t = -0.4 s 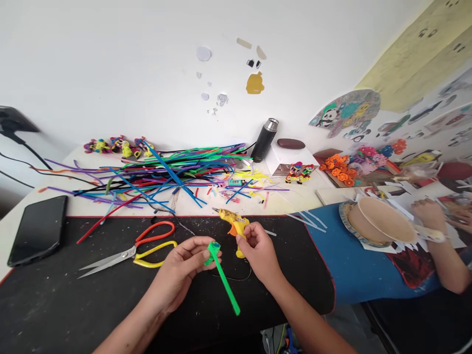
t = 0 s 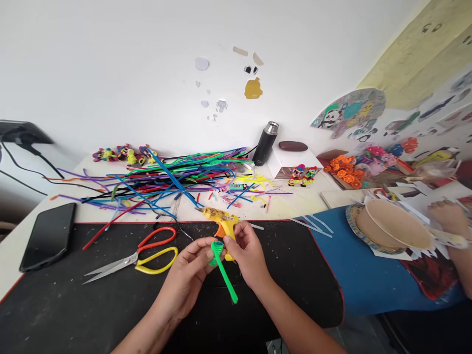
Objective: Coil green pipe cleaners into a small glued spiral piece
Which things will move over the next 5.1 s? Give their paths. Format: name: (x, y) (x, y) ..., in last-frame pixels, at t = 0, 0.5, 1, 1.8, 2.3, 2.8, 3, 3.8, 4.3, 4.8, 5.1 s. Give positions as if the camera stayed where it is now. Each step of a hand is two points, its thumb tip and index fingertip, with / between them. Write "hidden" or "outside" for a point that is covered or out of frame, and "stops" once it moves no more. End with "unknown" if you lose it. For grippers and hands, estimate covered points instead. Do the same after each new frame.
green pipe cleaner coil: (217, 252) (216, 259) (216, 266) (210, 258) (210, 259) (206, 253) (210, 257) (214, 315) (215, 308) (181, 233) (186, 228)
yellow hot glue gun: (225, 224) (220, 229) (217, 230) (209, 223) (200, 224) (205, 220) (207, 223) (198, 263) (217, 243) (238, 215) (236, 226)
left hand: (214, 248)/(215, 241) (216, 257)/(215, 248) (215, 265)/(216, 256) (207, 254)/(209, 247) (207, 258)/(209, 250) (206, 248)/(207, 243) (210, 253)/(212, 247) (216, 313)/(216, 300) (219, 306)/(219, 293) (180, 226)/(182, 224) (185, 221)/(185, 220)
right hand: (224, 236)/(236, 237) (225, 235)/(231, 238) (221, 234)/(227, 238) (215, 230)/(220, 233) (208, 232)/(211, 231) (207, 232)/(214, 230) (214, 233)/(215, 231) (207, 265)/(195, 282) (215, 247)/(200, 257) (236, 220)/(222, 229) (231, 232)/(217, 246)

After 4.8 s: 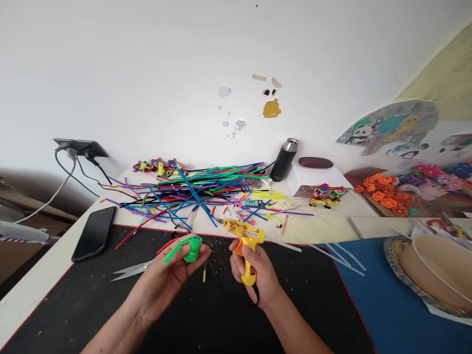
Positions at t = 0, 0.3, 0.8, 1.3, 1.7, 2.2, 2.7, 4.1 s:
green pipe cleaner coil: (192, 249) (197, 244) (195, 243) (198, 245) (200, 242) (200, 244) (201, 247) (167, 223)
yellow hot glue gun: (247, 238) (245, 249) (235, 259) (233, 256) (235, 250) (235, 250) (237, 254) (247, 255)
left hand: (192, 242)/(195, 238) (197, 237)/(198, 235) (197, 238)/(197, 234) (201, 239)/(200, 236) (203, 238)/(201, 235) (203, 240)/(203, 238) (205, 242)/(204, 240) (170, 220)/(167, 222)
right hand: (245, 243)/(231, 249) (238, 255)/(225, 267) (227, 263)/(220, 281) (220, 257)/(222, 276) (223, 255)/(228, 276) (224, 255)/(230, 274) (225, 259)/(231, 277) (237, 257)/(234, 274)

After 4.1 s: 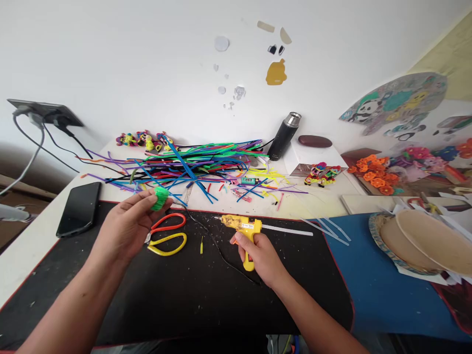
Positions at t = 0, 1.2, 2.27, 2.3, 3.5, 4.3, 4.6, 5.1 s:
green pipe cleaner coil: (159, 198) (199, 227) (201, 225) (201, 225) (197, 244) (194, 242) stops
left hand: (163, 194)/(160, 197) (201, 229)/(203, 222) (201, 225)/(200, 218) (201, 225)/(200, 218) (198, 237)/(205, 231) (195, 236)/(204, 230) (193, 233)/(203, 229) (193, 233)/(200, 226)
right hand: (235, 231)/(231, 247) (215, 239)/(216, 245) (214, 232)/(211, 248) (214, 232)/(211, 247) (208, 234)/(210, 251) (206, 234)/(205, 252) stops

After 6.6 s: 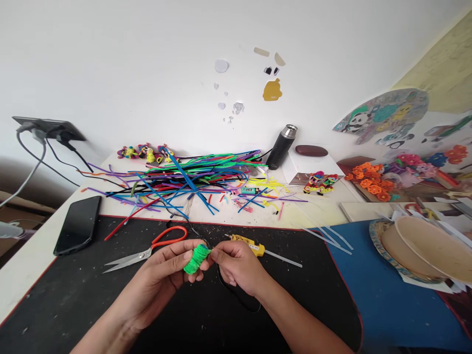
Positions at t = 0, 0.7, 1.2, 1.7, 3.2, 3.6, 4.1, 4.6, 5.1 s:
green pipe cleaner coil: (196, 260) (192, 260) (184, 269) (168, 255) (197, 250) (197, 251) (196, 253) (190, 261) (162, 251)
left hand: (198, 253)/(206, 247) (194, 254)/(202, 247) (182, 260)/(192, 253) (164, 250)/(173, 237) (196, 256)/(198, 245) (197, 256)/(200, 246) (195, 251)/(196, 249) (192, 249)/(191, 252) (164, 244)/(161, 241)
right hand: (211, 248)/(211, 265) (210, 250)/(210, 266) (208, 253)/(206, 269) (208, 250)/(210, 266) (201, 246)/(200, 268) (201, 245)/(204, 267) (196, 250)/(207, 271) (194, 255)/(200, 275) (182, 263)/(190, 283)

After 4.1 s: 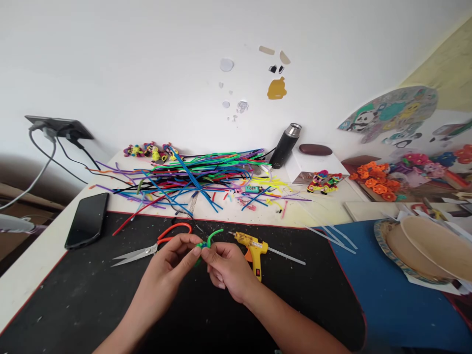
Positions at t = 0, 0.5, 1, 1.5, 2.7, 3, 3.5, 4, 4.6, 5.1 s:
green pipe cleaner coil: (201, 249) (196, 256) (169, 246) (139, 243) (96, 224) (124, 217) (159, 221) (177, 220) (187, 221) (188, 222)
scissors with red and yellow handles: (155, 249) (155, 249) (155, 249) (147, 252) (163, 255) (162, 270) (198, 262) (207, 260) (210, 254) (206, 254)
left hand: (201, 246)/(201, 245) (198, 245)/(197, 247) (171, 239)/(167, 236) (135, 234)/(138, 232) (94, 220)/(94, 219) (122, 217)/(118, 213) (157, 223)/(164, 219) (153, 237)/(180, 229) (162, 238)/(193, 232) (164, 238)/(194, 235)
right hand: (202, 246)/(212, 266) (200, 250)/(205, 270) (189, 257)/(196, 278) (158, 262)/(163, 247) (177, 272)/(177, 263) (188, 287)/(179, 284) (221, 277)/(201, 270) (225, 272)/(207, 265) (227, 259)/(209, 260) (215, 253)/(200, 261)

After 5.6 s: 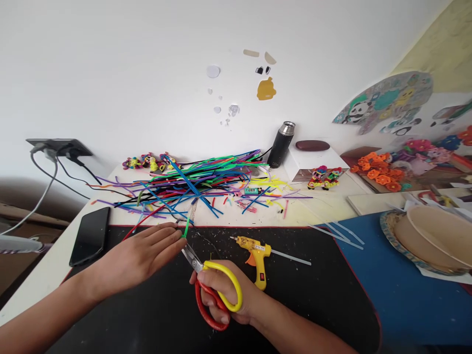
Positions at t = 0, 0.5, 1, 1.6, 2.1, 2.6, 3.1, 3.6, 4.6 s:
green pipe cleaner coil: (184, 237) hidden hidden (145, 255) (179, 263) (186, 273) (201, 263) (202, 257) (199, 260)
scissors with red and yellow handles: (198, 267) (194, 269) (192, 267) (172, 266) (180, 272) stops
right hand: (199, 273)/(191, 285) (192, 293)/(179, 288) (185, 286)/(179, 284) (175, 275)/(173, 271) (173, 266)/(179, 258) (191, 264)/(198, 263) (208, 257)/(212, 257) (211, 254)/(214, 255) (200, 263)/(206, 263)

